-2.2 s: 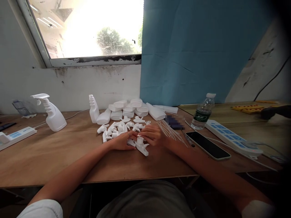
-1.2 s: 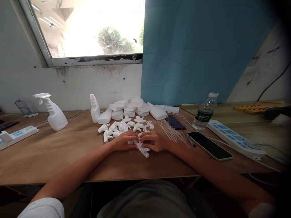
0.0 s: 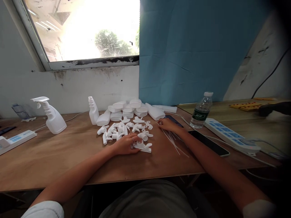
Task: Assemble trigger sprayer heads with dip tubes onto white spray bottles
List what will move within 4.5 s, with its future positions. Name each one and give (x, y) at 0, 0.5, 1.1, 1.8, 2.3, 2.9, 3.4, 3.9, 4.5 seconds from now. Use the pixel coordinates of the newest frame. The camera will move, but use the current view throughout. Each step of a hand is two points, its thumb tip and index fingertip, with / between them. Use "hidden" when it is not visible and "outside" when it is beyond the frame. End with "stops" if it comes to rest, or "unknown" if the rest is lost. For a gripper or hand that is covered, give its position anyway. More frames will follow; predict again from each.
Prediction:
white trigger sprayer head: (144, 147) (144, 146) (143, 146) (143, 146) (141, 146) (135, 128) (135, 126) (153, 113) (166, 110)
thin white dip tube: hidden (172, 126) (139, 107) (144, 114) (132, 116) (113, 101) (105, 112) (130, 105) (149, 104)
white spray bottle body: (94, 113) (94, 113) (94, 113) (94, 113) (94, 113) (94, 113) (94, 113) (94, 112) (107, 108)
left hand: (139, 150)/(141, 143) (139, 151)/(144, 141) (142, 152)/(144, 141) (142, 152)/(140, 145) (143, 152)/(140, 145) (134, 131)/(132, 127) (129, 130)/(128, 125) (97, 119)/(90, 118) (96, 114)/(95, 108)
right hand: (160, 126)/(158, 124) (163, 113)/(159, 110) (140, 124)/(140, 127) (140, 125)/(148, 133) (135, 126)/(143, 135) (137, 133)/(136, 125) (139, 125)/(140, 124) (156, 111)/(155, 113) (169, 105)/(170, 108)

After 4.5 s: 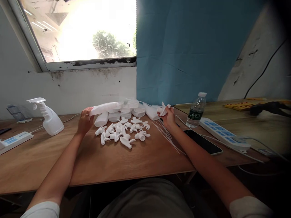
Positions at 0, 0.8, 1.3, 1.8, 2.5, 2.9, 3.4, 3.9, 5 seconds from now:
white trigger sprayer head: (163, 110) (154, 111) (161, 99) (144, 99) (139, 99) (138, 101) (137, 101) (135, 101) (159, 86)
white spray bottle body: (105, 108) (122, 116) (132, 125) (144, 133) (138, 129) (137, 129) (136, 128) (135, 130) (142, 126)
left hand: (94, 115)/(93, 108) (111, 121)/(112, 114) (122, 126)/(122, 121) (140, 149)/(138, 132) (145, 102)/(145, 102) (144, 103)/(143, 104) (144, 104)/(144, 104) (144, 104)/(143, 104) (136, 134)/(137, 120)
right hand: (166, 105)/(167, 108) (153, 111)/(155, 110) (158, 105)/(157, 105) (148, 108)/(141, 112) (145, 114)/(140, 114) (145, 114)/(142, 108) (142, 113)/(140, 109) (142, 115)/(140, 116) (149, 107)/(149, 109)

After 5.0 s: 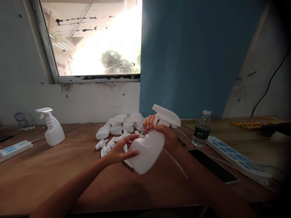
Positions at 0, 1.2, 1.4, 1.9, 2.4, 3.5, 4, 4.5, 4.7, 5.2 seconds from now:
white trigger sprayer head: (165, 116) (58, 109) (54, 111) stops
white spray bottle body: (146, 150) (64, 126) (61, 129) (60, 130) (62, 133) stops
white trigger sprayer head: (127, 160) (127, 160) (127, 160) (127, 160) (127, 160) (141, 161) stops
left hand: (138, 153)/(140, 137) (65, 132)/(58, 132) (62, 135)/(54, 134) (63, 137)/(51, 136) (118, 140)/(118, 138) (135, 164)/(135, 154) (134, 164)/(135, 155) (135, 166)/(135, 159) stops
right hand: (153, 126)/(153, 128) (154, 134)/(152, 132) (153, 139)/(152, 141) (153, 144)/(151, 144) (152, 144)/(149, 144) (143, 142)/(144, 142) (140, 160)/(137, 158) (138, 162)/(137, 162) (139, 160)/(137, 161) (167, 137)/(166, 138)

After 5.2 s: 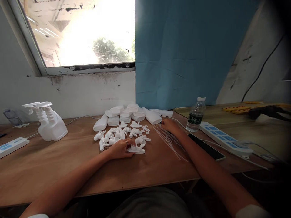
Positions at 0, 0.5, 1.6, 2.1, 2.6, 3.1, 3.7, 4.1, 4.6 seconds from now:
white trigger sprayer head: (137, 149) (137, 149) (138, 149) (137, 148) (137, 148) (137, 149) (137, 148) (137, 148) (137, 141)
thin white dip tube: hidden hidden (173, 125) (139, 122) (135, 122) (136, 125) (139, 121) (136, 125) (116, 117)
left hand: (132, 154)/(135, 146) (133, 154)/(135, 146) (133, 154)/(135, 146) (134, 155)/(138, 143) (135, 155)/(137, 146) (135, 155)/(138, 145) (135, 155)/(139, 144) (136, 155)/(138, 144) (136, 147)/(134, 140)
right hand: (164, 125)/(163, 126) (166, 124)/(162, 121) (166, 107)/(166, 102) (134, 139)/(137, 141) (133, 142)/(136, 145) (133, 142)/(135, 144) (133, 141)/(134, 143) (134, 141)/(137, 143) (136, 141)/(134, 135)

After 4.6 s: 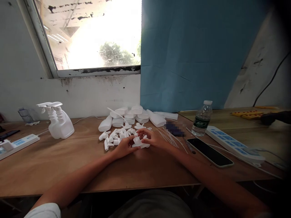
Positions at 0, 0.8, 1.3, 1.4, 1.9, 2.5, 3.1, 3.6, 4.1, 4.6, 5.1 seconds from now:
white trigger sprayer head: (141, 143) (154, 123) (156, 118) (157, 118) (157, 119) (155, 117) (139, 111) (142, 109) (143, 111) stops
thin white dip tube: (121, 118) (138, 109) hidden hidden hidden hidden hidden hidden hidden hidden hidden
white spray bottle body: (105, 124) (106, 124) (100, 122) (99, 122) (102, 121) (128, 126) (141, 139) stops
left hand: (140, 148)/(138, 142) (106, 125)/(100, 128) unknown
right hand: (140, 142)/(138, 136) (152, 124)/(154, 124) (157, 120)/(159, 121) (158, 120)/(160, 121) (158, 120)/(160, 120) (156, 118)/(156, 118) (145, 108)/(142, 112) (140, 113)/(139, 112) (143, 116)/(138, 117) (141, 118)/(139, 113) (140, 118)/(139, 114)

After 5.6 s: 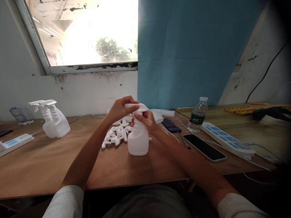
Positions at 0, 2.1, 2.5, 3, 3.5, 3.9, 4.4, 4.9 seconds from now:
white trigger sprayer head: (137, 108) (58, 103) stops
white spray bottle body: (138, 138) (67, 121) (68, 124) stops
white trigger sprayer head: (143, 139) (143, 139) (143, 139) (143, 141) (140, 140) (140, 142) (137, 142) (137, 142)
left hand: (141, 106)/(135, 107) (72, 123)/(58, 122) (113, 119)/(112, 117) (141, 147)/(145, 137) (138, 142)/(138, 136) (137, 144)/(137, 137) (136, 147)/(136, 140) (135, 146)/(136, 141)

